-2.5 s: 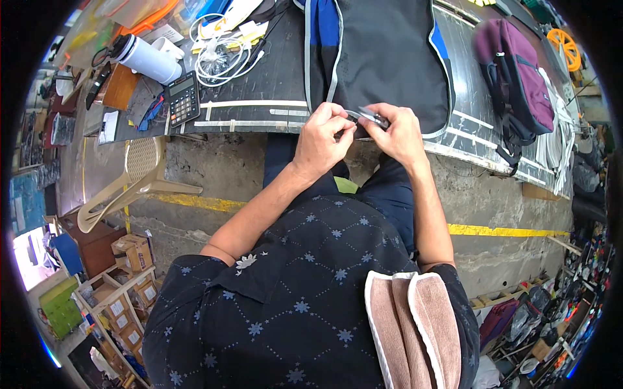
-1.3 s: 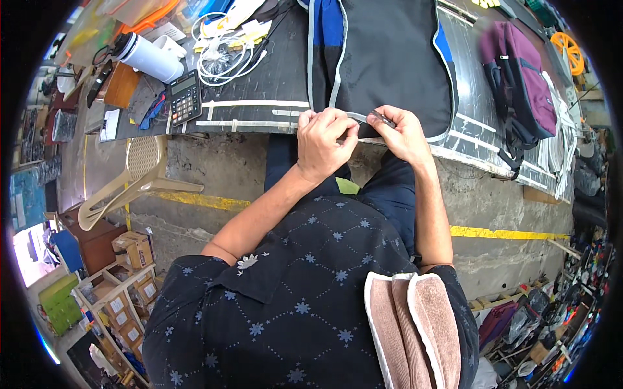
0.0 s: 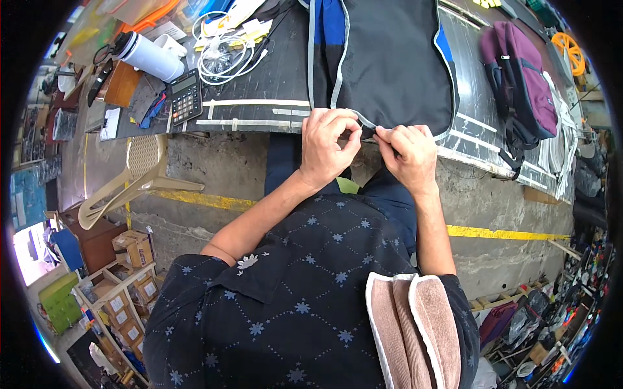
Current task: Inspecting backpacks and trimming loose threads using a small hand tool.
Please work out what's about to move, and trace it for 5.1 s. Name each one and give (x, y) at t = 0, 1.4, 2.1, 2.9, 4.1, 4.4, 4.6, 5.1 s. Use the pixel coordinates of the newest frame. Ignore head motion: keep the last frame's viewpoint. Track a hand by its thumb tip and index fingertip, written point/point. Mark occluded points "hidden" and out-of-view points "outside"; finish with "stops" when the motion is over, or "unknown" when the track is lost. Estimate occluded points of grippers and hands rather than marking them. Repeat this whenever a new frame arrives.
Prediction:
black and blue backpack with grey trim: (386, 58) (386, 58) (386, 58) (387, 60) (410, 46) (416, 51) stops
small black thread snips: hidden hidden hidden (437, 136) (451, 120) (442, 146) (436, 140) (431, 133)
right hand: (379, 137)/(382, 133) (374, 135)/(375, 129) (377, 136)/(375, 128) (420, 124)/(435, 114) (439, 107)/(447, 103) (432, 139)/(444, 135) (425, 132)/(439, 128) (421, 125)/(433, 123)

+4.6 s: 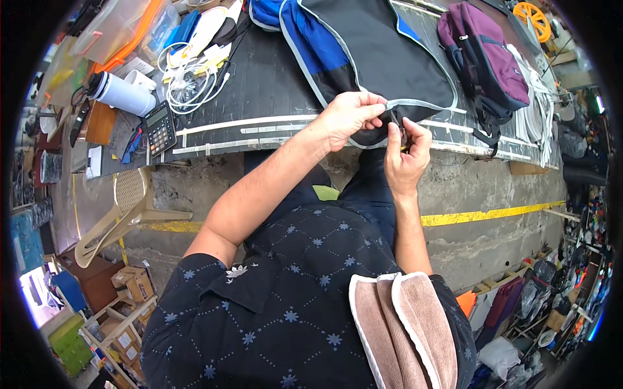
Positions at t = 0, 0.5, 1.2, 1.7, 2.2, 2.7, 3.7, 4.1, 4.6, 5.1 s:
black and blue backpack with grey trim: (370, 51) (370, 51) (370, 53) (369, 53) (369, 54) (370, 56) (374, 66) (372, 68) (372, 69) (372, 62)
small black thread snips: (401, 131) (394, 126) (394, 127) (397, 131) (397, 131) (399, 136) (404, 171) (405, 171) (405, 172) (422, 151)
left hand: (382, 105)/(384, 105) (378, 105)/(385, 106) (379, 109)/(385, 108) (381, 110)/(386, 110) (382, 109)/(386, 111) (383, 113)/(387, 113) (379, 152)/(385, 149) (381, 161)/(386, 155) (381, 162)/(386, 155) (378, 137)/(380, 134)
right hand: (389, 125)/(402, 120) (383, 120)/(396, 115) (384, 123)/(396, 118) (386, 126)/(399, 121) (387, 124)/(398, 119) (387, 123)/(397, 120) (396, 166)/(408, 159) (397, 164)/(409, 160) (397, 165)/(406, 161) (409, 136)/(410, 133)

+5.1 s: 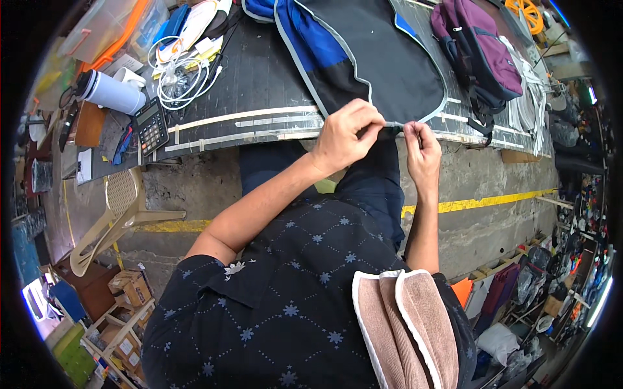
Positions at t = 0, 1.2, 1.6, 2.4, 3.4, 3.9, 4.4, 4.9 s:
small black thread snips: (420, 140) (399, 121) (395, 117) (390, 114) (380, 128) (379, 129) (453, 96) (440, 89)
left hand: (377, 126)/(379, 124) (365, 119)/(368, 109) (357, 110)/(357, 99) (350, 111)/(351, 100) (349, 118)/(350, 115) (352, 120)/(352, 118) (319, 78)/(306, 85) (264, 52)/(267, 58)
right hand: (407, 126)/(407, 123) (383, 108)/(388, 116) (378, 106)/(384, 112) (373, 104)/(378, 110) (372, 127)/(376, 119) (370, 129)/(375, 121) (443, 82)/(445, 88) (476, 50)/(468, 49)

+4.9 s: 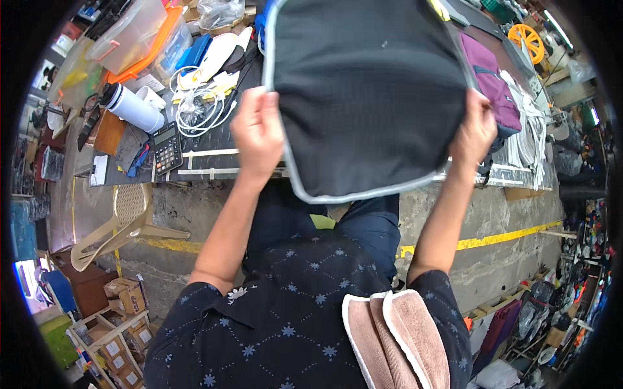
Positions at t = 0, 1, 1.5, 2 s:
black and blue backpack with grey trim: (365, 92) (329, 124) stops
small black thread snips: (439, 130) (415, 118) (423, 124) (413, 126)
left hand: (273, 96)/(275, 100) (288, 126)/(282, 100) (250, 116)/(259, 108) (272, 134)/(270, 117)
right hand: (470, 91)/(463, 91) (401, 110)/(400, 118) (416, 117)/(406, 126) (402, 114)/(398, 128)

